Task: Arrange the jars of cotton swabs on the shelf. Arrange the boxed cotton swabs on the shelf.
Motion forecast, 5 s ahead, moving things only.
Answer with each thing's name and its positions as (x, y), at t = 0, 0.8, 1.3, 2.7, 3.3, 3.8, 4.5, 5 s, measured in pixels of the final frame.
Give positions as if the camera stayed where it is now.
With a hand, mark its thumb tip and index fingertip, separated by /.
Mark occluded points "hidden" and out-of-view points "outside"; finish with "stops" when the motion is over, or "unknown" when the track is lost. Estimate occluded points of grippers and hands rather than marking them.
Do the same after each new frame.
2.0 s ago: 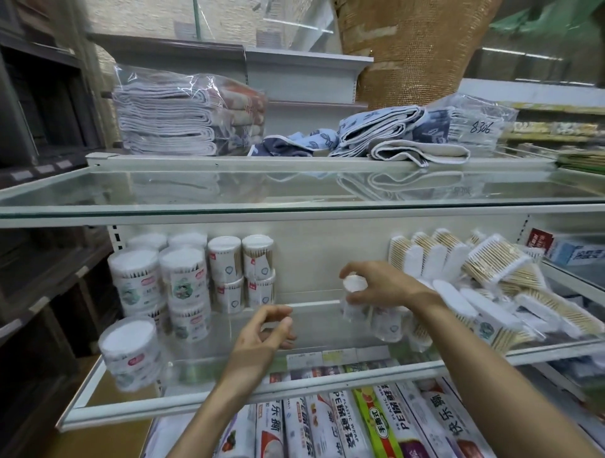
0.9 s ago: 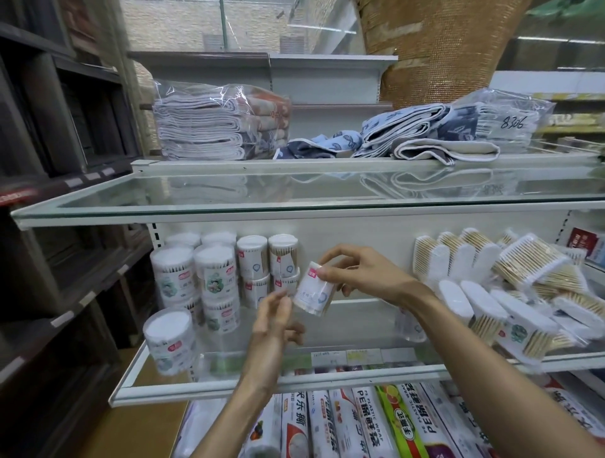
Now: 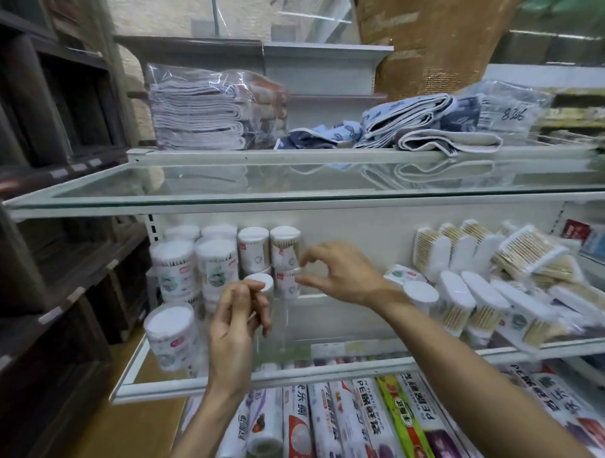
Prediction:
small round jar of cotton swabs: (420, 299) (361, 290) (329, 286) (257, 262) stops
flat pack of cotton swabs: (454, 302) (454, 302) (454, 302) (454, 302) (454, 302) (492, 290) (424, 264) (412, 266)
left hand: (247, 283)/(266, 286) (362, 310)/(341, 296) (302, 291)/(320, 297) (254, 299)/(260, 294) (338, 289)/(346, 291) (483, 317)/(458, 282) (390, 280)/(372, 271) (361, 303)/(384, 280)
right hand: (296, 277)/(302, 265) (363, 274)/(360, 268) (339, 262)/(330, 264) (271, 259)/(277, 242) (386, 283)/(391, 293) (494, 243)/(493, 251) (443, 255)/(441, 255) (402, 263)/(382, 265)

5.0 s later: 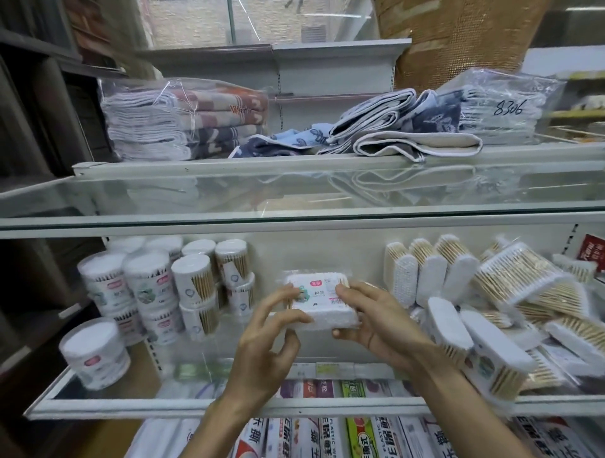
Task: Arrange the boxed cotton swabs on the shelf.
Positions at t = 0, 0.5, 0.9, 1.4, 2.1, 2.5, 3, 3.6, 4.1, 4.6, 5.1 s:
flat pack of cotton swabs: (320, 299) (292, 295) (279, 300) stops
flat pack of cotton swabs: (400, 272) (400, 272) (400, 272) (400, 272) (337, 264) (316, 275) (293, 294) (283, 336) (269, 329) (276, 326) (276, 326)
flat pack of cotton swabs: (428, 269) (428, 269) (428, 269) (428, 269) (428, 269) (428, 269) (428, 269) (428, 269) (428, 269) (374, 287) (304, 294)
left hand: (293, 331)/(308, 309) (269, 305)/(260, 284) (254, 309)/(246, 286) (272, 314)/(271, 297) (304, 301)/(303, 288) (288, 285)/(298, 281) (261, 281)/(278, 276) (266, 316)/(261, 300) (269, 338)/(258, 301) (271, 309)/(272, 296) (298, 303)/(291, 282)
right hand: (335, 289)/(324, 289) (301, 330)/(311, 265) (287, 313)/(292, 285) (339, 265)/(357, 248) (361, 257)/(367, 258) (311, 290)/(329, 274) (314, 324)/(316, 256) (299, 357)/(298, 302) (280, 348)/(285, 298) (386, 308)/(363, 259) (312, 320)/(298, 261)

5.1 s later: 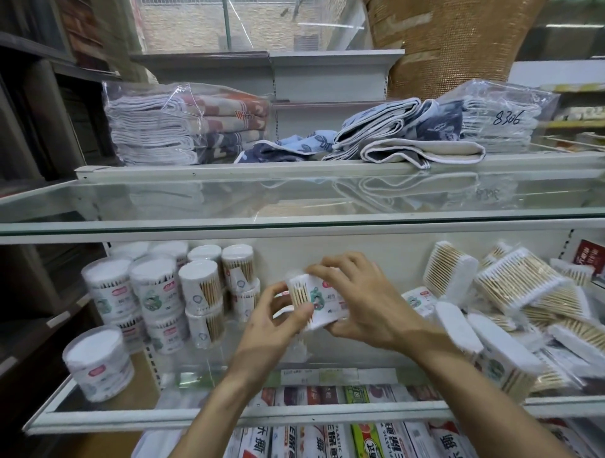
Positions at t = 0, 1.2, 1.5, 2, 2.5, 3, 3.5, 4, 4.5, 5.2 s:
flat pack of cotton swabs: (319, 299) (268, 383) (270, 383) (279, 381) stops
flat pack of cotton swabs: (373, 317) (373, 317) (373, 317) (369, 309) (339, 279) (349, 305) (340, 305) (348, 303) stops
flat pack of cotton swabs: (458, 331) (458, 331) (458, 331) (458, 331) (458, 331) (458, 331) (458, 331) (458, 331) (430, 325) (351, 269)
left hand: (312, 308)/(303, 287) (261, 404)/(255, 352) (263, 392)/(258, 344) (309, 291)/(313, 282) (323, 287)/(310, 259) (299, 284)/(292, 260) (306, 293)/(308, 279) (437, 342)/(423, 300) (420, 322)/(418, 303) (340, 307)/(322, 240)
right hand: (323, 325)/(309, 266) (280, 410)/(281, 346) (279, 409)/(283, 349) (365, 322)/(380, 286) (343, 305)/(343, 253) (352, 317)/(347, 286) (341, 315)/(341, 284) (445, 265)/(438, 258) (453, 266)/(447, 259) (363, 297)/(364, 242)

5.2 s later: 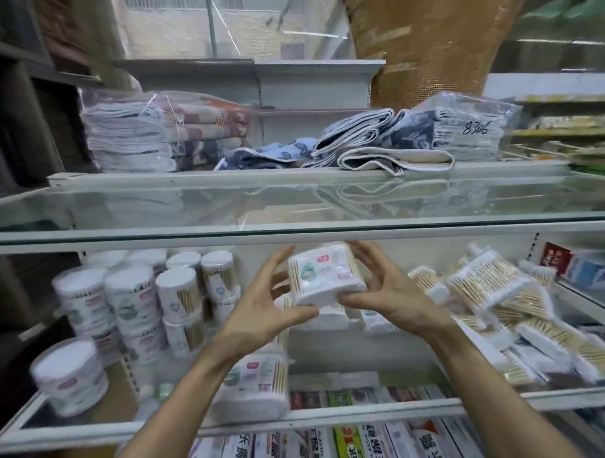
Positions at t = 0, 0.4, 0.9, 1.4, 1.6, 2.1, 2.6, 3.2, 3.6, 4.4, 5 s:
flat pack of cotton swabs: (325, 274) (318, 292) (322, 341) (325, 335) stops
flat pack of cotton swabs: (427, 284) (427, 284) (427, 284) (427, 284) (401, 295) (388, 278) (318, 272) (315, 306) (330, 369) (328, 377) (328, 377)
flat pack of cotton swabs: (484, 348) (484, 348) (484, 348) (484, 348) (484, 348) (484, 348) (484, 348) (484, 348) (484, 348) (484, 348) (393, 296)
left hand: (316, 311)/(298, 246) (310, 324)/(299, 269) (311, 359)/(304, 312) (323, 355)/(314, 314) (324, 314)/(313, 291) (308, 290)/(306, 279) (320, 311)/(297, 251) (307, 336)/(300, 275) (320, 401)/(320, 331) (344, 327)/(339, 307) (349, 317)/(336, 276)
right hand: (339, 301)/(340, 247) (332, 321)/(333, 269) (333, 361)/(334, 312) (338, 344)/(341, 297) (393, 300)/(383, 261) (387, 285)/(378, 263) (340, 277)/(338, 270) (337, 331)/(324, 265) (351, 403)/(335, 336) (402, 320)/(409, 293) (402, 283)/(402, 256)

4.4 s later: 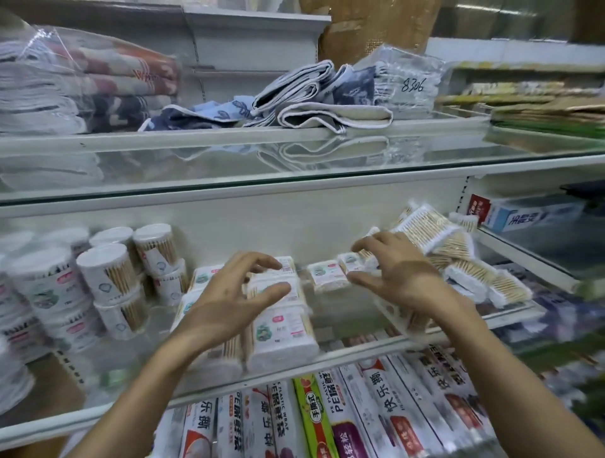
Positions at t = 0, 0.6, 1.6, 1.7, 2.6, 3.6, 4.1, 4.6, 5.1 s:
flat pack of cotton swabs: (399, 314) (334, 248) (227, 246) (223, 248) (232, 263) stops
flat pack of cotton swabs: (425, 229) (425, 229) (425, 229) (425, 229) (425, 229) (432, 224) (377, 229) (321, 236) (284, 241)
left hand: (290, 285)/(284, 268) (294, 275)/(280, 237) (211, 261)/(200, 217) (206, 258)/(202, 224) (219, 266)/(227, 244) (444, 244)/(419, 201) (376, 233)/(350, 205) (312, 272)/(283, 212) (266, 257)/(258, 229)
right hand: (347, 274)/(353, 248) (345, 239)/(345, 213) (243, 267)/(250, 220) (236, 265)/(245, 225) (260, 241)/(266, 225) (463, 219)/(449, 209) (403, 221)/(395, 205) (338, 260)/(335, 207) (301, 253)/(296, 222)

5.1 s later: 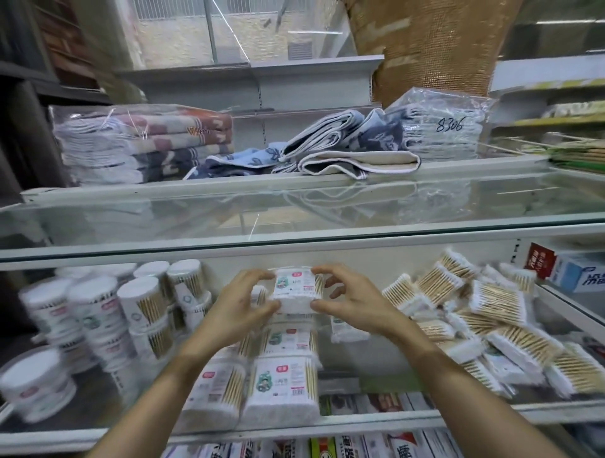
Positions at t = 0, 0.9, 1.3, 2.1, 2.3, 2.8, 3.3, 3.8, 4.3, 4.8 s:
flat pack of cotton swabs: (295, 287) (295, 301) stops
small bag of cotton swabs: (402, 294) (402, 294) (402, 294) (402, 294) (402, 294) (402, 294) (402, 294) (392, 305) (382, 272) (378, 288)
left hand: (279, 301)/(275, 271) (273, 298)/(272, 283) (242, 301)/(250, 294) (268, 301)/(277, 293) (301, 298)/(309, 292) (361, 315)/(359, 294) (351, 324)/(350, 307) (355, 300)/(353, 286) (357, 279)/(358, 267) (367, 287)/(359, 262)
right hand: (313, 300)/(312, 267) (311, 292)/(312, 275) (354, 284)/(346, 282) (389, 281)/(379, 278) (431, 281)/(420, 278) (457, 280)/(446, 276) (416, 285)/(409, 276) (400, 307)/(379, 293) (405, 252)/(394, 261) (382, 259)/(375, 257)

